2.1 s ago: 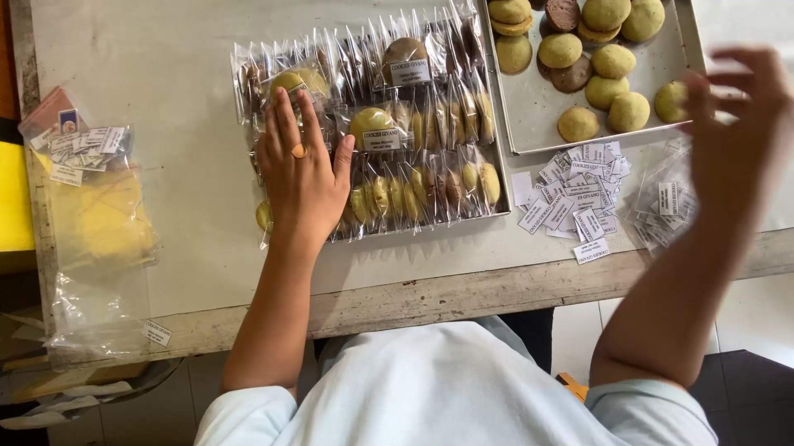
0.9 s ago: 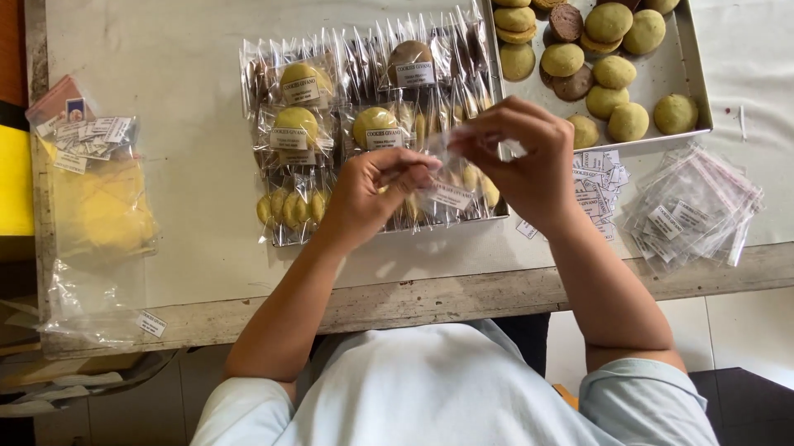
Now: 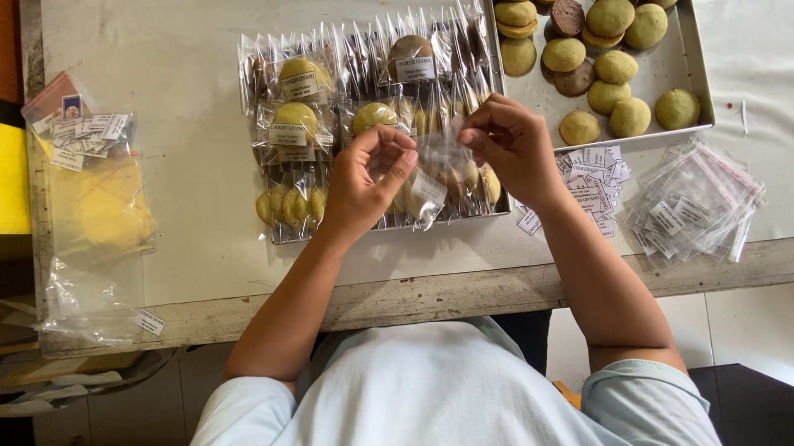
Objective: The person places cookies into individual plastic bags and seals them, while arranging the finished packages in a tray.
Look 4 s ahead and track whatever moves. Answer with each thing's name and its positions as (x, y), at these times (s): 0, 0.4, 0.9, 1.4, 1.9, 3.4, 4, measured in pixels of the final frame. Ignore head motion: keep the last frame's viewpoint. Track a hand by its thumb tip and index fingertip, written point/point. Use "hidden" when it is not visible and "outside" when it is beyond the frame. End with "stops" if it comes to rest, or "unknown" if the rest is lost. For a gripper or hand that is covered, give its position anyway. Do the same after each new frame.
clear plastic bag with label: (429, 177) (428, 177) (432, 177) (426, 182) (434, 179) (458, 168) (437, 135)
left hand: (410, 156)/(411, 148) (423, 164)/(413, 138) (428, 170)/(411, 138) (427, 171)/(409, 134) (429, 179)/(404, 118) (442, 191)/(437, 130) (411, 162)/(390, 106)
right hand: (462, 132)/(464, 138) (454, 141)/(456, 154) (490, 134)/(432, 156) (462, 166)/(435, 172) (454, 180)/(439, 174) (437, 177)/(447, 165) (481, 128)/(474, 116)

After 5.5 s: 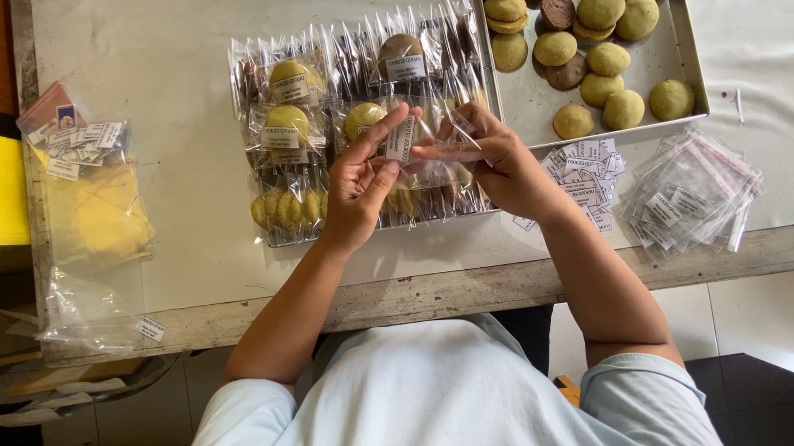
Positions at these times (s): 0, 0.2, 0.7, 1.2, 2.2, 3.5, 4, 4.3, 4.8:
clear plastic bag with label: (428, 139) (427, 134) (425, 140) (416, 135) (417, 130) (437, 157) (430, 155) stops
round yellow-green cookie: (623, 109) (623, 109) (623, 109) (623, 109) (556, 76) (450, 160) (422, 153) (422, 148) (420, 155)
left hand: (395, 161)/(400, 108) (393, 157)/(402, 112) (402, 160)/(407, 139) (376, 137)/(380, 120) (379, 140)/(382, 119) (399, 144)/(408, 125) (403, 156)/(406, 127) (403, 156)/(372, 94) (391, 147)/(406, 126)
right hand: (457, 149)/(420, 151) (453, 151)/(428, 152) (457, 159)/(419, 151) (621, 117)/(630, 77) (551, 91)/(570, 58) (467, 150)/(460, 156) (446, 160)/(438, 145) (447, 155)/(441, 135) (444, 161)/(448, 142)

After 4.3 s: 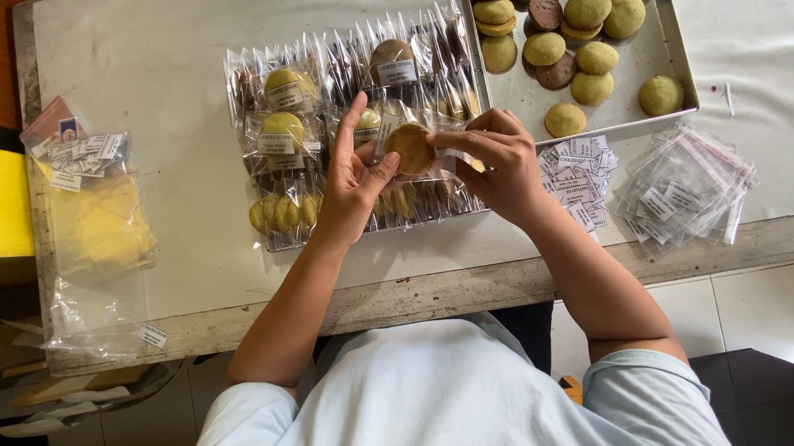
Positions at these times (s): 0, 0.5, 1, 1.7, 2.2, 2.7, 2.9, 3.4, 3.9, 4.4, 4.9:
clear plastic bag with label: (419, 149) (419, 154) (421, 153) (421, 164) (436, 200) (432, 153) (426, 152) (423, 142) (424, 142) (427, 148) (425, 167)
round yellow-green cookie: (411, 149) (410, 156) (410, 155) (407, 162) (413, 186) (440, 164) (429, 166) (421, 159) (425, 155) (427, 161) (427, 164)
left hand: (394, 157)/(362, 99) (382, 150)/(397, 129) (398, 161)/(399, 119) (402, 165)/(410, 128) (404, 185)/(424, 159) (414, 187)/(413, 150) (402, 162)/(402, 154) (390, 159)/(391, 153) (403, 160)/(399, 144) (401, 159)/(403, 146) (396, 160)/(401, 169)
right hand: (438, 156)/(431, 136) (436, 162)/(438, 143) (432, 160)/(436, 144) (439, 174)/(436, 147) (441, 206)/(428, 180) (453, 143)/(467, 136) (441, 148)/(456, 138) (451, 142)/(443, 147) (445, 144)/(451, 131) (454, 144)/(456, 137) (450, 145)/(462, 147)

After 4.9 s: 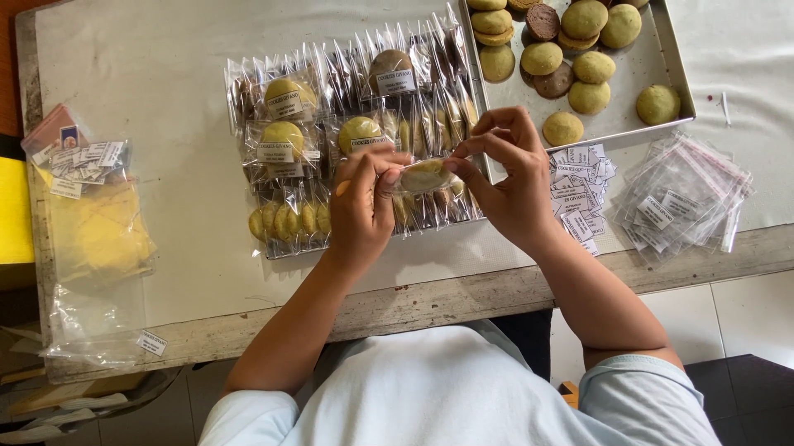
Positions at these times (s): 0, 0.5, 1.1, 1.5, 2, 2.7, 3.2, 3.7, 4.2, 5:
clear plastic bag with label: (423, 176) (441, 179) (441, 155) (441, 154) (430, 169) (432, 172) (362, 125) (355, 135) (352, 138) (346, 133)
round yellow-green cookie: (424, 175) (437, 175) (431, 154) (432, 154) (421, 172) (426, 167) (365, 120) (356, 129) (353, 130) (347, 129)
clear plastic bag with label: hidden hidden hidden hidden hidden hidden hidden (664, 198) (671, 198) (490, 158)
left hand: (394, 169)/(399, 178) (440, 212)/(395, 133) (418, 185)/(381, 120) (413, 186)/(398, 131) (417, 188)/(386, 133) (417, 194)/(373, 116) (320, 142)/(284, 101) (374, 158)/(344, 103) (374, 160)/(343, 107) (407, 205)/(369, 108)
right hand: (447, 155)/(459, 157) (456, 146)/(467, 150) (427, 172)/(438, 134) (425, 177)/(435, 150) (418, 193)/(437, 169) (431, 174)/(453, 96) (377, 124)/(383, 85) (394, 136)/(401, 110) (686, 195)/(716, 188) (498, 173)/(511, 109)

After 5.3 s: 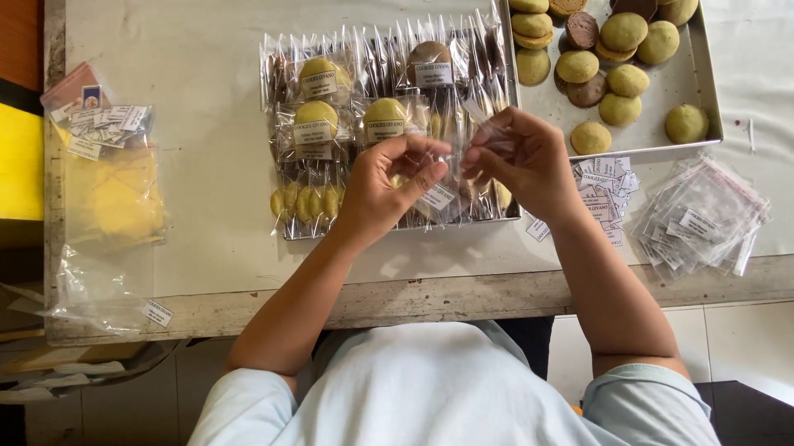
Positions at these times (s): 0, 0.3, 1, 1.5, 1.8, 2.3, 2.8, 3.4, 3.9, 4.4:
clear plastic bag with label: (449, 177) (440, 178) (451, 164) (454, 155) (459, 159) (471, 164) (474, 159) (465, 144) (462, 161) (463, 160)
left hand: (444, 173)/(445, 154) (440, 166)/(435, 146) (436, 168)/(427, 131) (431, 165)/(418, 123) (412, 145)/(408, 140) (429, 178)/(437, 118) (434, 183)/(440, 117) (414, 164)/(422, 123) (421, 164)/(432, 173) (421, 163)/(436, 178)
right hand: (466, 157)/(474, 143) (464, 152)/(468, 143) (462, 172)/(451, 164) (471, 166)/(446, 162) (476, 155)/(448, 160) (464, 187)/(444, 174) (469, 188)/(446, 163) (542, 148)/(492, 152) (529, 148)/(494, 160) (471, 182)/(448, 169)

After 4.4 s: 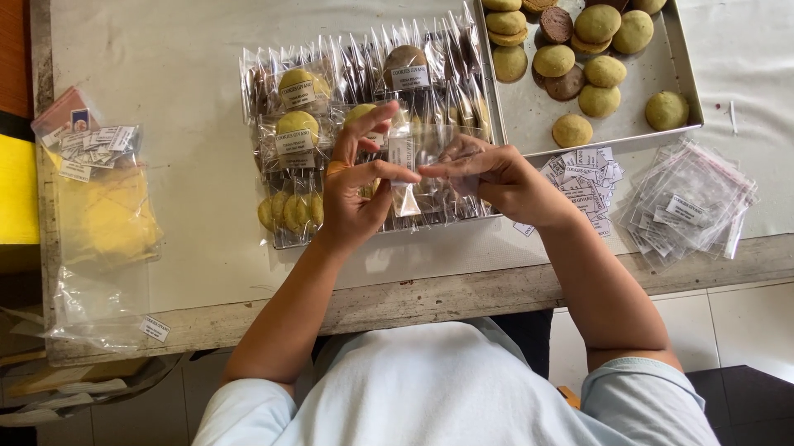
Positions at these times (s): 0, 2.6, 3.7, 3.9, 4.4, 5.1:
clear plastic bag with label: (432, 161) (407, 128) (415, 131) stops
dark chocolate cookie: (608, 2) hidden (605, 59) (606, 69) (598, 61) (612, 51)
left hand: (399, 166)/(414, 179) (392, 146)/(400, 130) (399, 149)/(406, 135) stops
right hand: (449, 182)/(425, 170) outside (607, 44)/(607, 38) (639, 26)/(594, 50) (591, 60)/(589, 44) (611, 41)/(620, 33)

